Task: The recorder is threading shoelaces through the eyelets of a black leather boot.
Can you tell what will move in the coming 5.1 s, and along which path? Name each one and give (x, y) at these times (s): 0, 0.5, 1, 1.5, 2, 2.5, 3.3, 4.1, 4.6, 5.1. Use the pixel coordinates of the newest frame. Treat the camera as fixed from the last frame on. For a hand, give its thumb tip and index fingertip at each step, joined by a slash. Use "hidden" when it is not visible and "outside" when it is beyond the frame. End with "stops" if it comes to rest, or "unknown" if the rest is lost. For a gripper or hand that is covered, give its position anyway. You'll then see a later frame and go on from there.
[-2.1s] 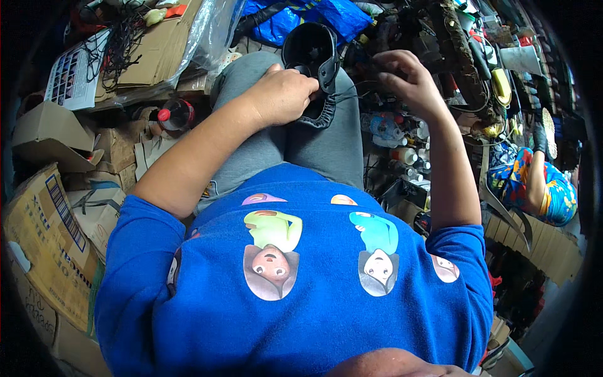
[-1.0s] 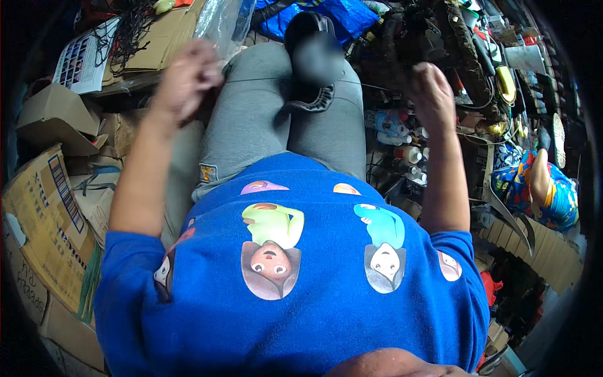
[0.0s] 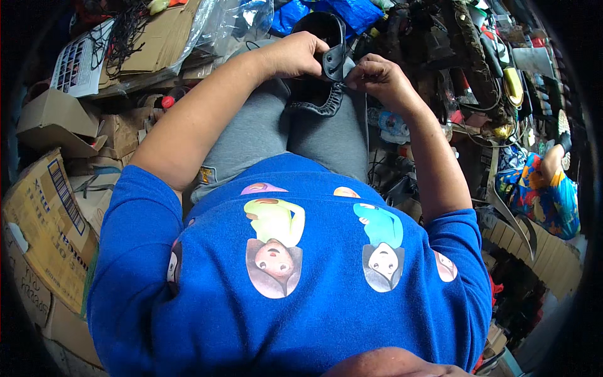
black leather shoe: (318, 64) (318, 64) (319, 64) (320, 64) (315, 63) (315, 63) (321, 75) (318, 72) (319, 69) (331, 73)
thin black lace: (345, 85) (343, 88) (342, 87) (340, 85) (353, 85) (352, 94) (340, 102) (345, 100) (345, 100) (363, 97)
left hand: (320, 77)/(328, 71) (317, 82)/(335, 82) (314, 86)/(320, 81) (323, 67)/(330, 58) (260, 54)/(243, 63) (243, 11)/(240, 31) (335, 95)/(327, 81) (330, 84)/(324, 77) (307, 87)/(323, 74) (347, 90)/(355, 83)
right hand: (355, 85)/(350, 80) (353, 97)/(348, 90) (347, 90)/(344, 89) (344, 90)/(338, 84) (386, 90)/(380, 89) (371, 105)/(367, 111) (341, 114)/(350, 111) (361, 109)/(351, 97) (363, 107)/(355, 97) (381, 103)/(369, 95)

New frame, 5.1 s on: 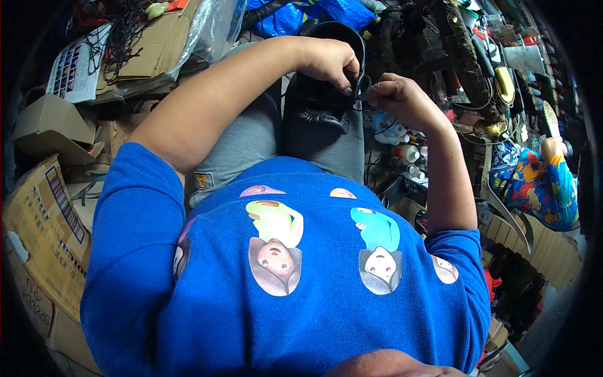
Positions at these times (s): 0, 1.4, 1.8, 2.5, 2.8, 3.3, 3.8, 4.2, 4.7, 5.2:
black leather shoe: (328, 77) (335, 76) (328, 74) (315, 74) stops
thin black lace: (359, 100) (365, 110) (356, 102) (268, 83) (306, 93) (321, 89) (324, 92) (328, 95) (338, 93) (339, 92)
left hand: (343, 94)/(351, 87) (347, 94)/(356, 89) (339, 90)/(348, 83) (178, 53)/(204, 27) (281, 95)/(289, 89) (301, 87)/(313, 83) (294, 89)/(311, 87) (299, 98)/(310, 92) (300, 85)/(313, 84) (292, 87)/(307, 84)
right hand: (377, 105)/(365, 98) (367, 102)/(363, 98) (358, 101)/(356, 95) (351, 101)/(349, 71) (347, 102)/(351, 73) (348, 98)/(347, 71) (348, 98)/(351, 71) (347, 103)/(342, 92) (345, 97)/(339, 91) (348, 104)/(340, 90)

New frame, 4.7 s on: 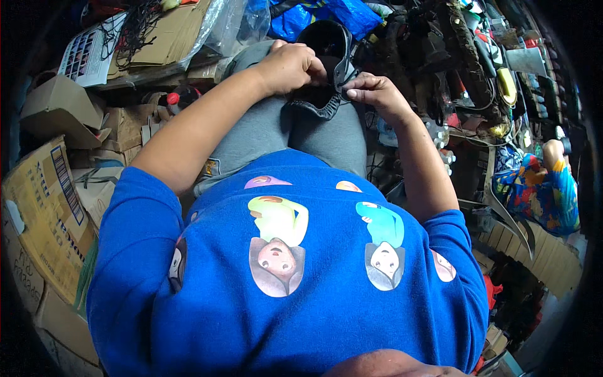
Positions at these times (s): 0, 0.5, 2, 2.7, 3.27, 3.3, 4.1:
left hand: (307, 81)/(319, 80) (298, 82)/(313, 79) (305, 80)/(315, 79) (318, 89)/(325, 82) (305, 85)/(318, 79) stops
right hand: (349, 94)/(344, 88) (353, 101)/(345, 87) (345, 99)/(337, 91) (337, 96)/(340, 90) (353, 108)/(354, 103) (357, 110)/(358, 104) (371, 79)/(373, 74)

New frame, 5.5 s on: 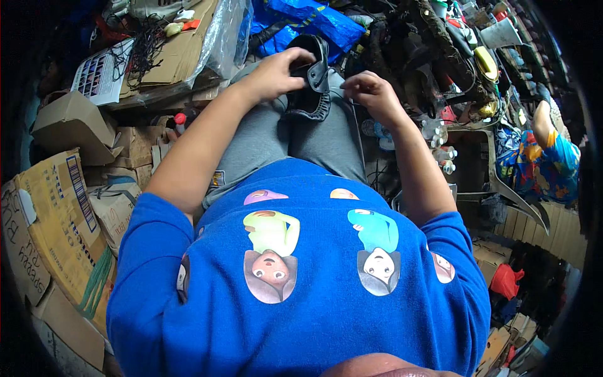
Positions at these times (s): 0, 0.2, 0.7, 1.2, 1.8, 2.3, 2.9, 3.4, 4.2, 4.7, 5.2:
thin black lace: (341, 85) (337, 89) (334, 91) (337, 93) (341, 95) (341, 107) (332, 98) (345, 104) (292, 79) (317, 89) (322, 92)
left hand: (303, 81)/(309, 63) (316, 85)/(322, 68) (314, 90)/(320, 84) (310, 95)/(315, 90) (269, 117)/(271, 105) (251, 29)/(243, 52) (328, 95)/(319, 70) (325, 94)/(316, 70) (265, 84)/(287, 72) (299, 90)/(309, 82) (302, 89)/(312, 86)
right hand: (350, 94)/(345, 87) (344, 95)/(341, 91) (339, 104)/(334, 94) (336, 95)/(336, 98) (386, 93)/(378, 99) (354, 127)/(367, 136) (330, 104)/(337, 104) (367, 123)/(374, 128) (346, 101)/(332, 70) (345, 102)/(339, 75) (346, 103)/(340, 76)

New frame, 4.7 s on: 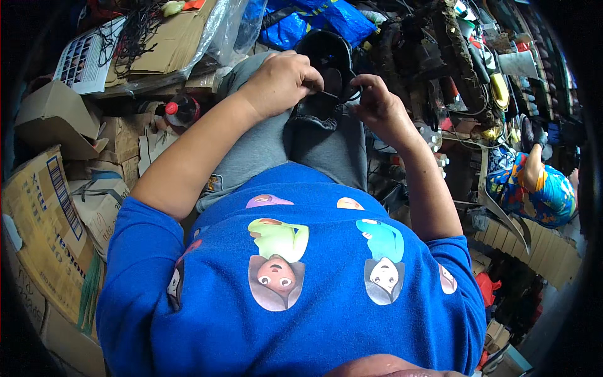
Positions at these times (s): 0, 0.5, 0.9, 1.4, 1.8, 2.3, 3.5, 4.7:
black leather shoe: (321, 80) (323, 80) (323, 78) (321, 77) (323, 78) (323, 78) (357, 75) (339, 104)
thin black lace: (329, 94) (333, 96) (344, 102) (346, 99) (368, 95) (363, 104) hidden hidden
left hand: (309, 92)/(321, 85) (311, 90)/(322, 89) (319, 95)/(326, 87) (308, 94)/(309, 88) (232, 77)/(231, 73) (229, 96)/(225, 86) (345, 47)/(358, 13) (334, 69)/(335, 71)
right hand: (356, 111)/(354, 82) (356, 112)/(355, 82) (350, 108)/(357, 95) (356, 99)/(354, 98) (412, 100)/(407, 96) (391, 117)/(398, 116) (362, 76)/(373, 61) (483, 114)/(476, 106)

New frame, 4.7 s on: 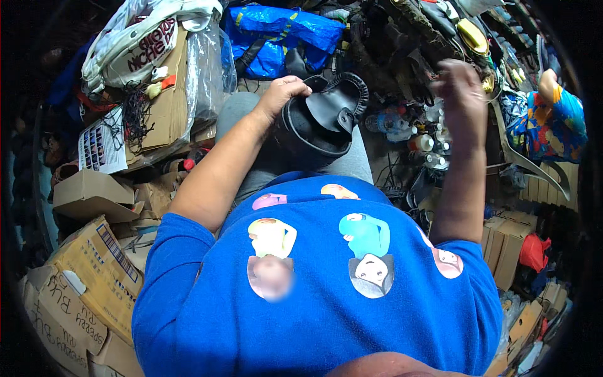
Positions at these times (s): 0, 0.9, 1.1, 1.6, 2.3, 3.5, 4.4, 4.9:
black leather shoe: (318, 121) (314, 122) (313, 121) (318, 112) (320, 122) (343, 89) (354, 95) (349, 95)
left hand: (306, 89)/(309, 90) (306, 95)/(309, 96) (307, 93)/(309, 96) (316, 78)/(319, 77) (323, 90)/(325, 94) (342, 90)/(344, 68) (342, 95)/(349, 72) (343, 101)/(353, 77)
right hand: (454, 75)/(444, 69) (342, 109)/(337, 101) (341, 109)/(336, 101) (344, 98)/(335, 81) (353, 114)/(343, 108) (361, 89)/(358, 78) (374, 86)/(372, 76) (385, 90)/(374, 77)

